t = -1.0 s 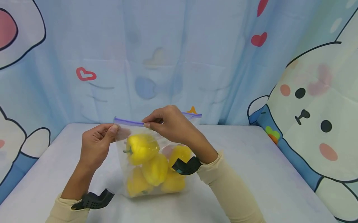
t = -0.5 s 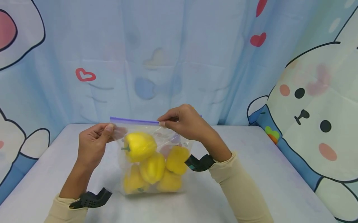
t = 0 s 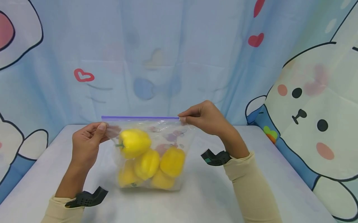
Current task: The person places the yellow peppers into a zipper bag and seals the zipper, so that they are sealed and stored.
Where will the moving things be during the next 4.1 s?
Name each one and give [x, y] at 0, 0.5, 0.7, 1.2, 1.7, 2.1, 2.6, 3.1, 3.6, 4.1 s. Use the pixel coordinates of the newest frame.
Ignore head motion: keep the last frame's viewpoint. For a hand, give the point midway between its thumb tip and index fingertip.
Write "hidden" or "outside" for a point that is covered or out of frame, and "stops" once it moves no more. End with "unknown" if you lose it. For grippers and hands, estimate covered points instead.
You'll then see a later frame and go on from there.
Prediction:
clear zipper bag of yellow peppers: [150, 153] [149, 151] [149, 151] [150, 150] [154, 149] [156, 150] [159, 154] [160, 159] stops
left hand: [122, 126] [121, 125] [120, 125] [129, 126] [141, 137] [144, 140] [152, 141] [156, 144] stops
right hand: [191, 119] [203, 118] [202, 117] [201, 115] [195, 136] [190, 139] [193, 140] [193, 143] stops

